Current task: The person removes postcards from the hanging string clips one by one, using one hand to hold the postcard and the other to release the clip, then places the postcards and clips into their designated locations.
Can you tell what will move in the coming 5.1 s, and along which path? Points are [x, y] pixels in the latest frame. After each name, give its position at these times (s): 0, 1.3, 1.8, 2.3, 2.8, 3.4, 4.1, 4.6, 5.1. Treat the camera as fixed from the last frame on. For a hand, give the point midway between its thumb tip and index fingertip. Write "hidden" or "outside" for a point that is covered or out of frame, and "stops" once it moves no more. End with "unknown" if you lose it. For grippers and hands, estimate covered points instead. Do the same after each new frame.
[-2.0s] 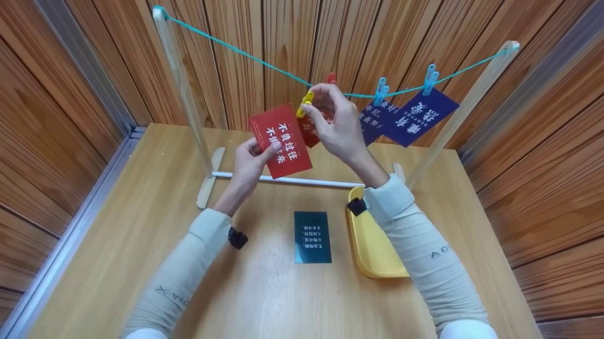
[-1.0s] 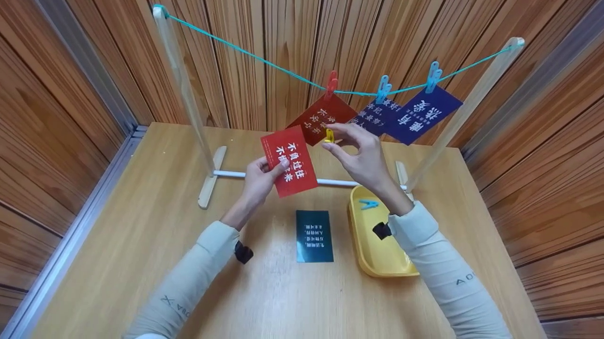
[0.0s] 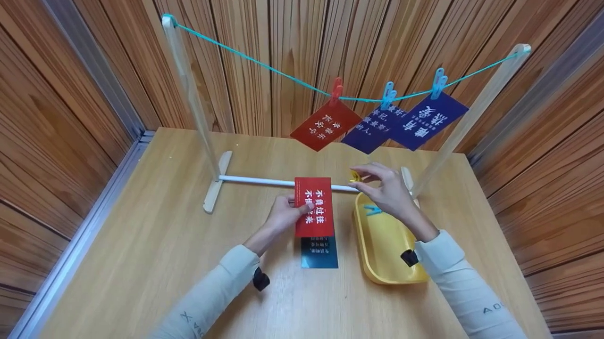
red postcard reading 不负过往 不惧将来: [314, 207] [319, 235] [319, 239] stops
yellow clothespin: [355, 177] [370, 219] [372, 224] [371, 223] [370, 221] [371, 220] [371, 219] [371, 219] [376, 220]
left hand: [315, 202] [320, 226] [317, 229] [316, 232] [315, 234] [315, 233] [315, 232] [312, 227] [310, 217]
right hand: [355, 178] [367, 222] [374, 226] [374, 226] [374, 226] [375, 221] [378, 218] [375, 217] [371, 206]

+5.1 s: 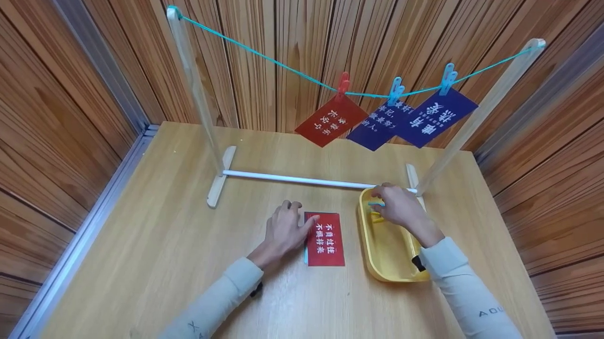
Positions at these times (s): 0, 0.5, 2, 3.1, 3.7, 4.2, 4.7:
left hand: [314, 213] [310, 197] [307, 167] [311, 152] [315, 141] [318, 131] [317, 121]
right hand: [375, 203] [374, 192] [369, 162] [369, 139] [370, 131] [367, 118] [358, 102]

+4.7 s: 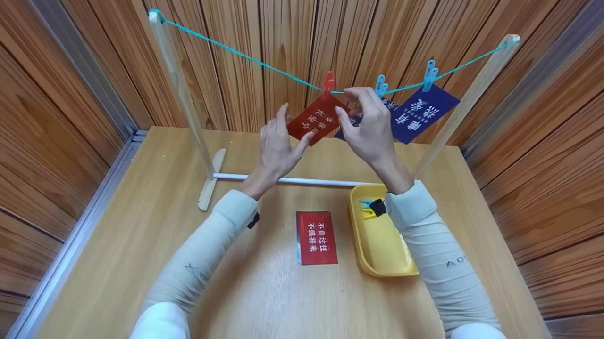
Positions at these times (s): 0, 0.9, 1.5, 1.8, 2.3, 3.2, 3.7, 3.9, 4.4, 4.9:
red postcard reading 多喜乐 长安宁: [318, 119] [318, 119] [320, 120] [319, 119] [318, 121] [318, 121] [318, 119] [318, 119] [315, 123] [310, 129]
red clothespin: [328, 84] [329, 84] [329, 82] [329, 81] [329, 81] [325, 85] [329, 78] [331, 75] [336, 70] [344, 76]
left hand: [304, 120] [322, 117] [325, 115] [323, 116] [324, 115] [323, 117] [321, 116] [319, 116] [315, 119] [311, 126]
right hand: [343, 101] [335, 85] [332, 79] [331, 79] [330, 77] [326, 81] [330, 73] [332, 69] [338, 61] [347, 68]

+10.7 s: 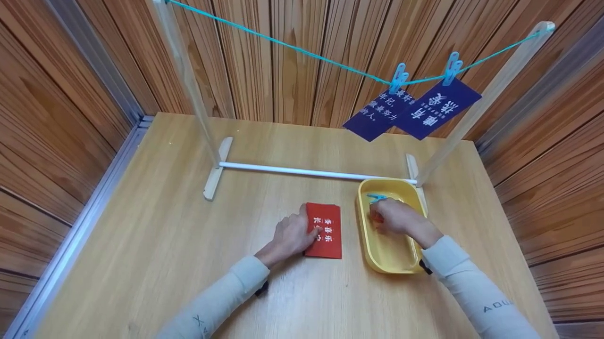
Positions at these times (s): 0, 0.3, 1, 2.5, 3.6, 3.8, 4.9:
left hand: [318, 219] [316, 219] [316, 221] [324, 200] [328, 167] [333, 162] [358, 121]
right hand: [380, 226] [382, 223] [377, 224] [375, 201] [392, 156] [398, 147] [421, 106]

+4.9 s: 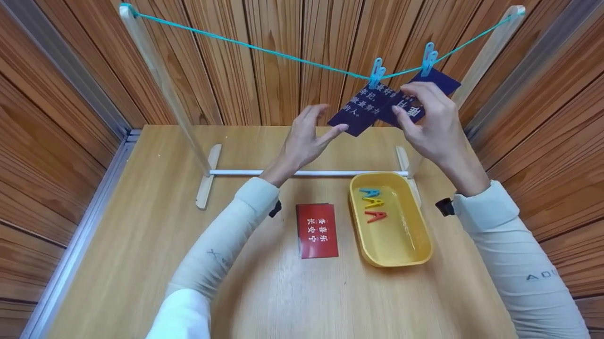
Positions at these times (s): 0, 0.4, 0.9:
left hand: [342, 118] [350, 113] [358, 101]
right hand: [401, 99] [398, 88] [391, 71]

